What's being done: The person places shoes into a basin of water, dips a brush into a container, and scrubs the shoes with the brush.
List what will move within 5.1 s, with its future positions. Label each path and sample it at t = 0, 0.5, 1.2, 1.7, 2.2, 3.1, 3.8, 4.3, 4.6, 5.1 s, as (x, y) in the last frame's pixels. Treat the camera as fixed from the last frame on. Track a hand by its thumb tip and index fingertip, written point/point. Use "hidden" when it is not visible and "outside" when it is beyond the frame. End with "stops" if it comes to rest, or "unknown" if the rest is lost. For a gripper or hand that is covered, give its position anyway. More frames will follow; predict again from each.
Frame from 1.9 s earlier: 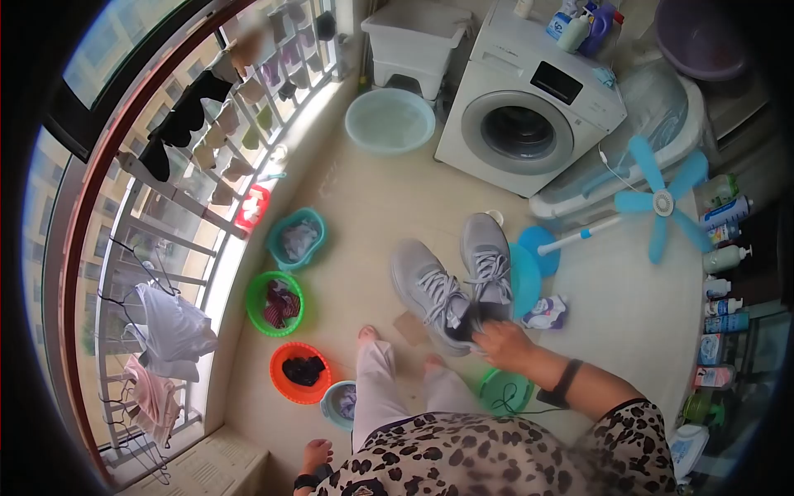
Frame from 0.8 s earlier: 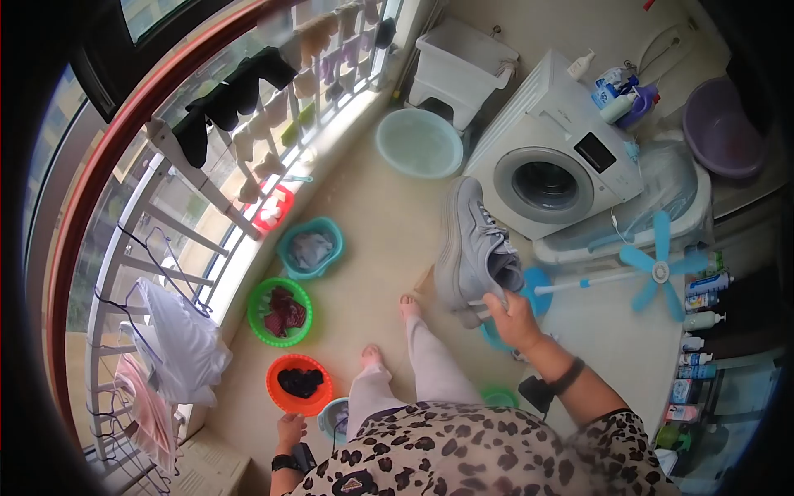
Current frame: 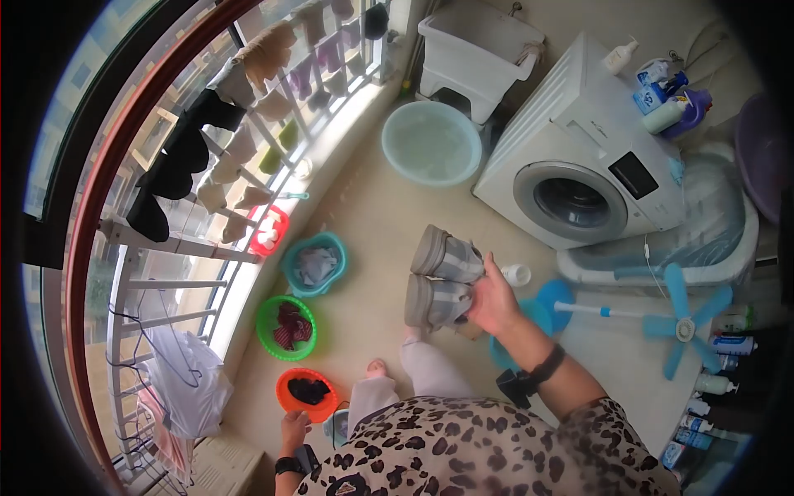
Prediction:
gray sneaker: (447, 255) (459, 218) (423, 215) (389, 210) (389, 210) (389, 210) (389, 210) (389, 210) (389, 210) (407, 173)
gray sneaker: (437, 301) (442, 264) (395, 225) (359, 210) stops
small wooden stool: (468, 330) (468, 330) (468, 330) (468, 330) (460, 313) (436, 261) (437, 293) hidden hidden hidden
left hand: (305, 413)/(306, 412) (320, 391)/(322, 391) (321, 356)/(321, 361) (350, 352)/(348, 354) (321, 374)/(325, 371) (444, 275)/(447, 269) (420, 304)/(421, 307) (422, 221)/(416, 217) (412, 235)/(405, 232) (411, 179)/(411, 179)
right hand: (491, 252)/(451, 256) (489, 186)/(452, 198) (390, 209)/(398, 210) (442, 294)/(443, 289) (474, 302)/(476, 308) (543, 273)/(545, 284) (492, 190)/(497, 188) (462, 174)/(463, 166) (475, 179)/(474, 174) (474, 190)/(473, 190)

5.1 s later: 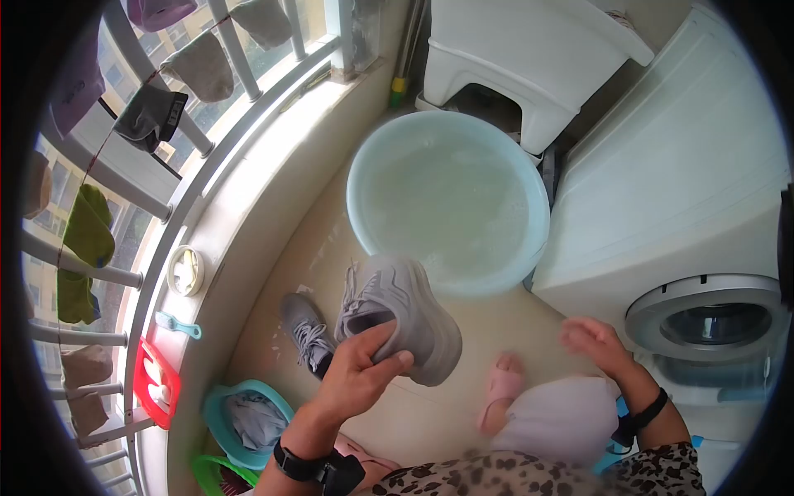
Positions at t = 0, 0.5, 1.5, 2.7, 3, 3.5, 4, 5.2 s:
gray sneaker: (399, 317) (492, 226) (456, 202) (492, 190) stops
gray sneaker: (308, 335) (308, 335) (310, 337) (417, 216) (418, 210) (453, 220) stops
left hand: (412, 357)/(413, 345) (438, 319)/(424, 292) (309, 346)/(293, 327) (359, 317)/(353, 311) (357, 320)/(355, 313) (365, 327)/(362, 318) (386, 351)/(386, 349) (414, 389)/(415, 391)
right hand: (573, 334)/(564, 326) (511, 261)/(517, 218) (470, 240)/(472, 213) (429, 260)/(432, 231) (428, 251)/(436, 225) (539, 285)/(538, 259) (555, 399)/(552, 397) (505, 355)/(500, 366)

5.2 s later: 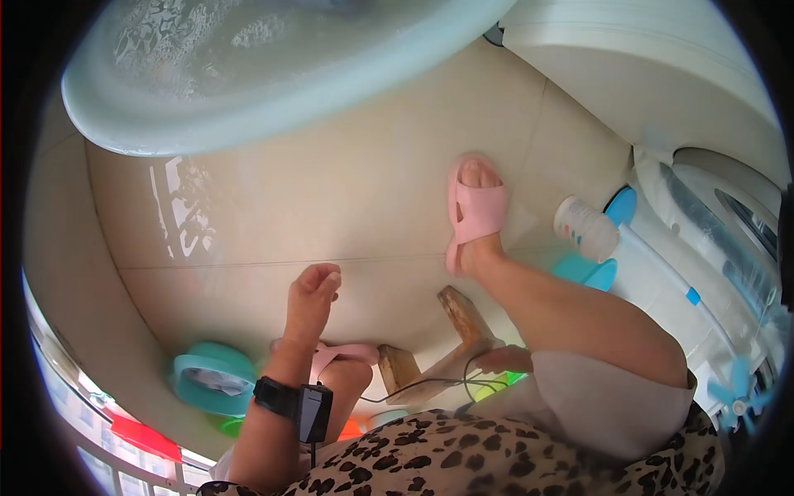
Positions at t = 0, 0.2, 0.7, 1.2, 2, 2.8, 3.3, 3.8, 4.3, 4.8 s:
large pale blue basin: (267, 56) (267, 56) (267, 56) (267, 56) (267, 56) outside outside (261, 20) (253, 32) (264, 34)
small wooden stool: (440, 360) (447, 358) (464, 334) hidden hidden hidden hidden hidden hidden hidden
left hand: (335, 274)/(339, 272) (328, 273)/(331, 271) (303, 248)/(303, 243) (200, 405)/(196, 379) outside outside outside outside (130, 395)/(103, 396) unknown
right hand: (471, 170)/(464, 185) (474, 172)/(464, 190) (522, 231)/(513, 233) (573, 293)/(566, 288) unknown

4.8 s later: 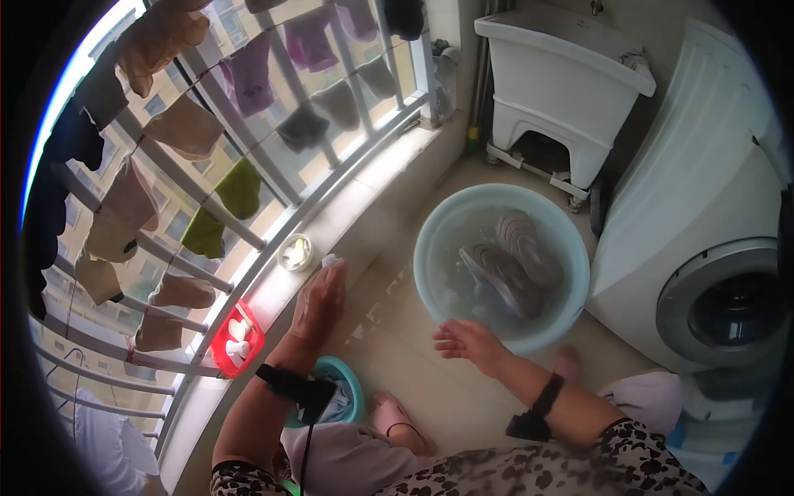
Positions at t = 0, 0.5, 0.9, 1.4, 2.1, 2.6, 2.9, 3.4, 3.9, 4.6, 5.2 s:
gray sneaker: (501, 280) (501, 280) (501, 280) (505, 276) (506, 265) (514, 259) (521, 257) (519, 257) (513, 255) (547, 230) (495, 268)
teal scrub brush: (331, 263) (586, 281) (531, 287) (532, 280) (533, 269) (542, 266) (549, 264) (550, 259) (545, 266) (581, 240) (526, 272)
gray insole: hidden hidden hidden hidden hidden hidden hidden hidden hidden (450, 269) (465, 276)
left hand: (339, 281)/(345, 267) (503, 331)/(496, 311) (484, 328)/(481, 323) (487, 296)/(488, 292) (510, 280)/(516, 277) (515, 280)/(514, 270) (516, 286)/(516, 279) (515, 291)/(514, 286) (510, 290)/(512, 283) (459, 285)/(454, 279) (475, 289)/(471, 292)
right hand: (449, 321)/(439, 332) (565, 291)/(563, 295) (520, 306)/(544, 288) (521, 291)/(523, 301) (526, 291)/(529, 288) (536, 291)/(538, 287) (545, 283)/(545, 278) (548, 280)/(549, 271) (537, 284)/(543, 281) (572, 259)/(577, 260) (520, 294)/(534, 291)

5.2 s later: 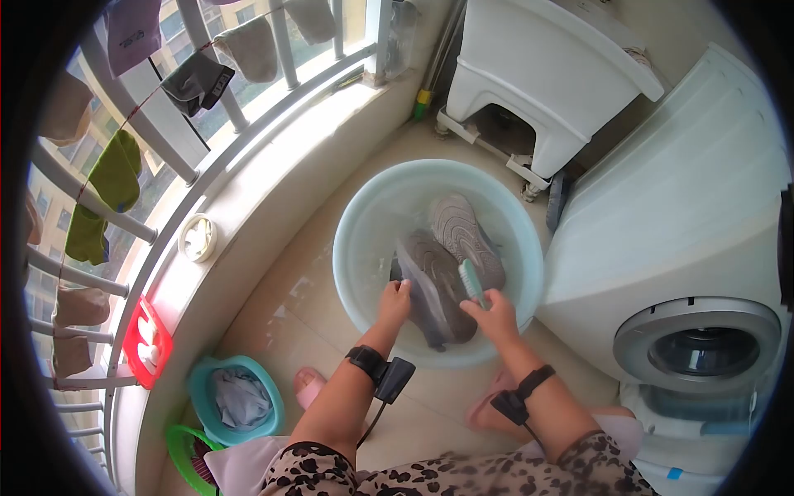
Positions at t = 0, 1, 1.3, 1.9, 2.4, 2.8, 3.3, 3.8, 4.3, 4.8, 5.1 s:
gray sneaker: (468, 239) (470, 236) (470, 253) (516, 244) (490, 240) (477, 251) (473, 256) (494, 259) (562, 234) (481, 279) (477, 272)
gray sneaker: (435, 286) (422, 247) stops
teal scrub brush: (473, 281) (494, 256) (504, 247) (514, 242) (524, 238) (520, 245) (523, 254) (535, 250) (599, 234) (484, 283) (469, 280)
gray insole: (396, 269) (380, 258) stops
gray insole: hidden hidden hidden hidden hidden hidden hidden hidden (468, 270) (491, 276) (491, 276)
left hand: (408, 286)/(403, 288) (464, 280)/(430, 253) (446, 263)/(444, 270) (459, 288)/(499, 293) (470, 297)/(477, 291) (482, 277)/(485, 255) (474, 283)/(469, 262) (475, 294)/(480, 294) (455, 282)/(448, 282) (432, 302)/(423, 303) (442, 333)/(425, 305)
right hand: (463, 306)/(479, 300) (482, 271)/(486, 275) (497, 260)/(498, 270) (531, 266)/(499, 261) (498, 269)/(514, 242) (498, 270)/(499, 262) (495, 279)/(498, 269) (514, 275)/(517, 270) (575, 246)/(570, 244) (462, 289)/(469, 301) (446, 290)/(456, 303)

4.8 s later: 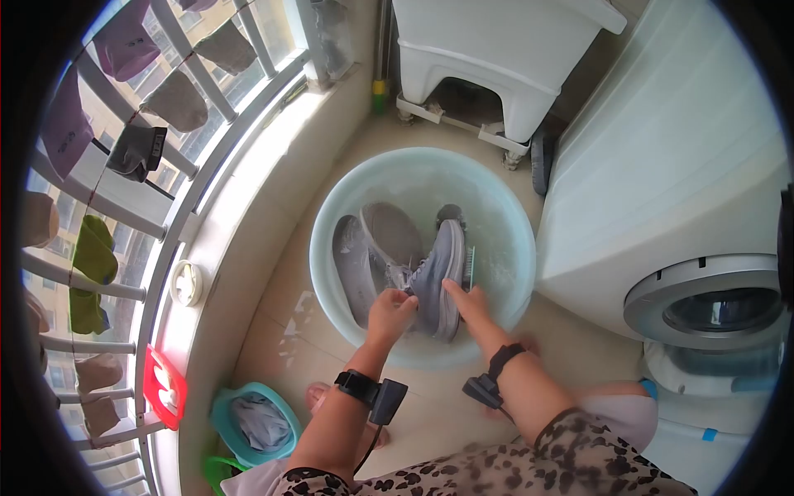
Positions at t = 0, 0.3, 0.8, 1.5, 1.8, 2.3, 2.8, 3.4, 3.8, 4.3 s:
gray sneaker: (439, 279) (439, 272) (440, 309) (428, 312) (431, 313) (427, 314) (427, 308) (429, 309) (385, 295) (384, 293)
teal scrub brush: (471, 269) (459, 266) (473, 271) (452, 313) (435, 287) (443, 315) (454, 345) (499, 326) (451, 313) (407, 282)
left hand: (415, 301)/(407, 303) (435, 329)/(412, 303) (451, 339)/(445, 338) (441, 332)/(428, 337) (442, 330)/(428, 335) (442, 333)/(437, 334) (439, 333)/(434, 335) (421, 307)/(428, 306) (363, 296)/(369, 286) (370, 291)/(373, 287)
right hand: (447, 281)/(460, 290) (435, 282)/(450, 292) (485, 288)/(484, 277) (468, 315)/(462, 306) (456, 294)/(451, 289) (467, 326)/(458, 319) (481, 355)/(469, 341) (516, 342)/(509, 325) (467, 328)/(461, 315) (420, 309)/(415, 288)

